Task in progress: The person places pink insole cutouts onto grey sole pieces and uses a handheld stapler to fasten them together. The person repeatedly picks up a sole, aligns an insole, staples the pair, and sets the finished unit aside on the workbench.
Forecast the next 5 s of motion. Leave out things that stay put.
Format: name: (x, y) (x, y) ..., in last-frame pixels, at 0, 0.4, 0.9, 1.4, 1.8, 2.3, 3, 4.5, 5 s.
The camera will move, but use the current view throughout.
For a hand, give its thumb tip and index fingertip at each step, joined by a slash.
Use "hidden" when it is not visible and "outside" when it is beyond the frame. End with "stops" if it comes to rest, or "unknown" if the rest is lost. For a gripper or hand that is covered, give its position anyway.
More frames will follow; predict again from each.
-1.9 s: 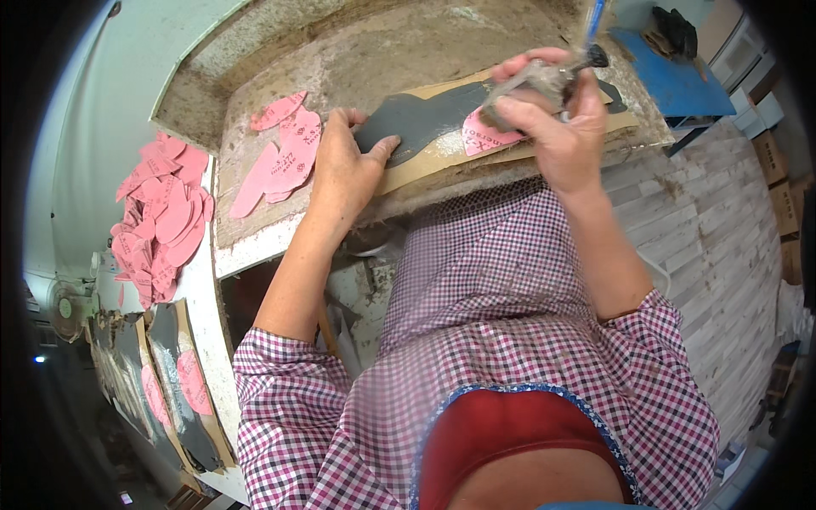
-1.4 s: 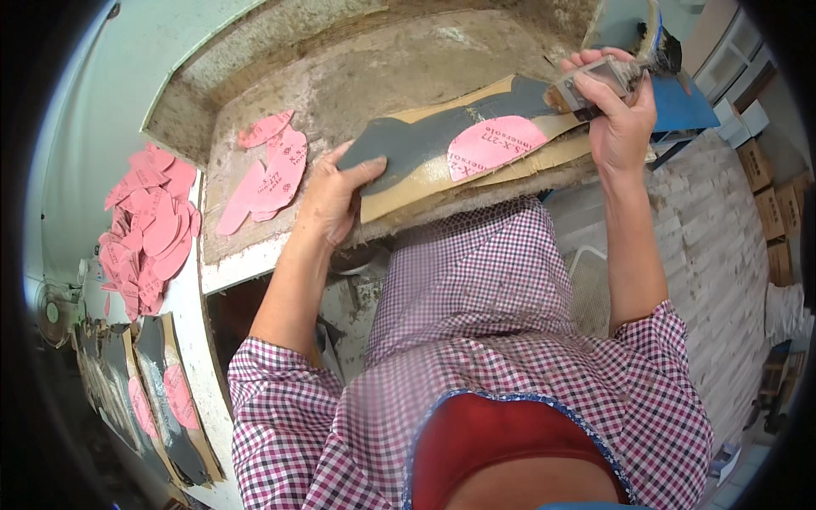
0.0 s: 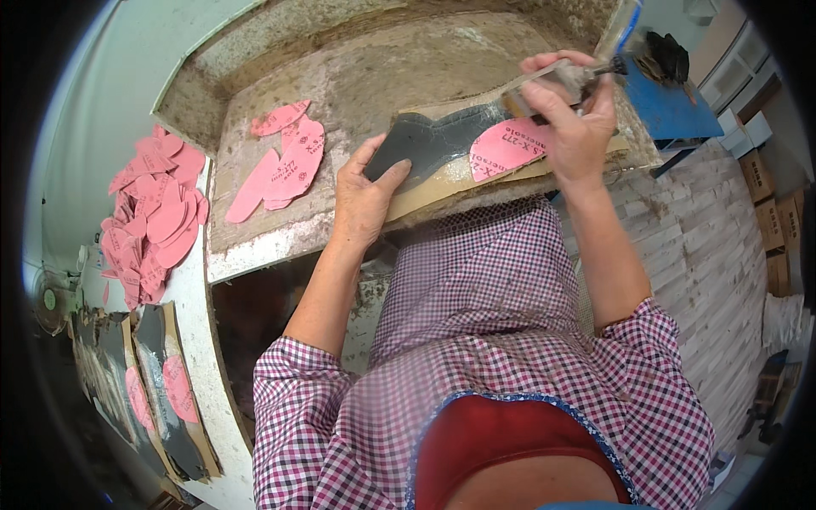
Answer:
handheld metal glue spray gun with hose: (551, 89) (588, 95) (649, 110) (642, 135) (599, 119) (605, 99) (625, 107) (613, 133) (612, 136)
grey and tan shoe piece with pink insert: (474, 138) (476, 135) (489, 71) (512, 134) (497, 130) (500, 133) (511, 127) (168, 382) (168, 382)
pink half-round insole cutout: (252, 187) (252, 187) (252, 187) (252, 187) (252, 187) (252, 187) (252, 187) (259, 180) (247, 164)
left hand: (408, 163)/(400, 137) (411, 164)/(402, 137) (403, 82)/(404, 47) (441, 192)/(471, 174) (441, 193)/(459, 179) (446, 199)/(463, 183) (431, 181)/(460, 157) (259, 207)/(248, 189) (237, 178)/(236, 180)
right hand: (533, 88)/(562, 59) (572, 91)/(601, 66) (673, 104)/(671, 85) (655, 130)/(659, 99) (581, 120)/(605, 91) (590, 94)/(612, 74) (629, 101)/(641, 85) (620, 128)/(625, 107) (594, 134)/(615, 109)

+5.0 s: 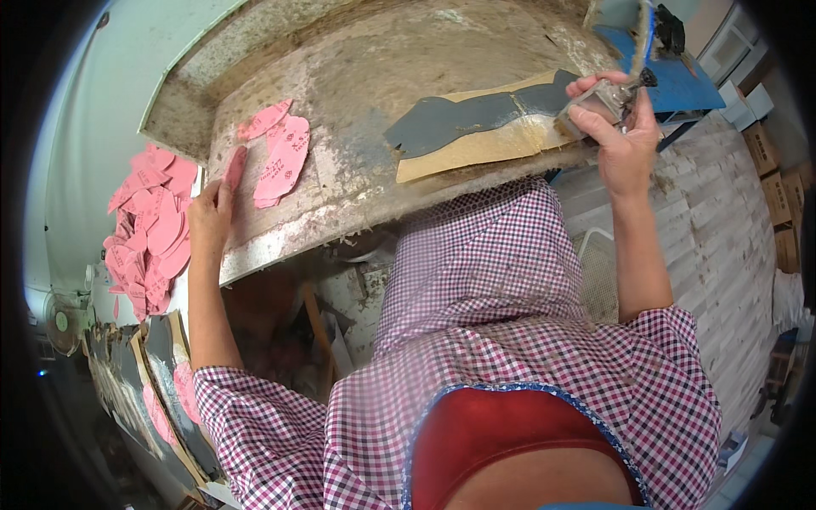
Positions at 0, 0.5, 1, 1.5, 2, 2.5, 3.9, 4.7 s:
handheld metal glue spray gun with hose: (599, 107) (611, 91) (613, 102) (615, 103) (624, 104) (558, 99) (527, 56) (564, 82)
grey and tan shoe piece: (491, 124) (491, 124) (491, 124) (491, 124) (491, 124) (472, 126) (483, 128) (481, 128)
pink half-round insole cutout: (235, 170) (227, 171) (529, 118) (534, 131) (542, 121) (521, 138) (520, 134) (526, 134)
left hand: (226, 185)/(226, 186) (215, 186)/(212, 182) (508, 111)/(498, 108) (511, 124)/(497, 117) (526, 151)/(543, 127) (413, 135)/(384, 122) (426, 136)/(420, 110) (422, 137)/(419, 111)
right hand: (580, 106)/(600, 78) (616, 81)/(621, 67) (625, 90)/(621, 82) (625, 94)/(623, 84) (625, 95)/(635, 79) (537, 106)/(563, 68) (505, 53)/(535, 25) (545, 78)/(572, 52)

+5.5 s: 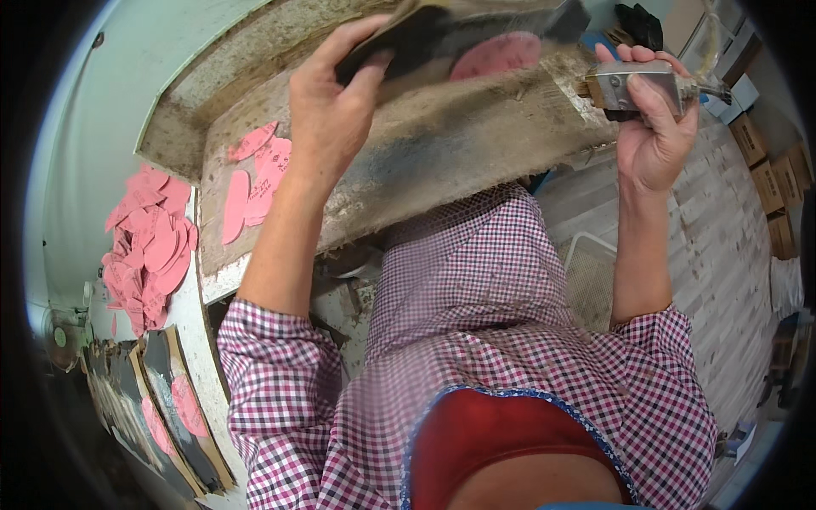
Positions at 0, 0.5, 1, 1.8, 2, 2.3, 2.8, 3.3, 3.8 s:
handheld metal glue spray gun with hose: (632, 89) (544, 106) (603, 72) (587, 54) (595, 73) (579, 99) (562, 104) (574, 93) (566, 89)
grey and tan shoe piece: (469, 45) (453, 126) (461, 119) (462, 119) (473, 114) (342, 101) (144, 376) (154, 424) hidden
pink half-round insole cutout: (497, 55) hidden hidden hidden hidden (347, 112) (154, 368) (161, 425) hidden
left hand: (391, 65)/(397, 33) (397, 180)/(416, 169) (396, 182)/(412, 171) (400, 186)/(412, 169) (389, 166)/(409, 142) (277, 149)/(270, 120) (174, 443)/(169, 437) (148, 358)/(125, 354) (494, 219)/(533, 205)
right hand: (637, 82)/(659, 56) (530, 106)/(550, 66) (586, 65)/(608, 53) (585, 45)/(600, 35) (603, 63)/(601, 54) (609, 82)/(591, 68) (578, 74)/(568, 69) (618, 98)/(619, 85) (645, 279)/(640, 280)

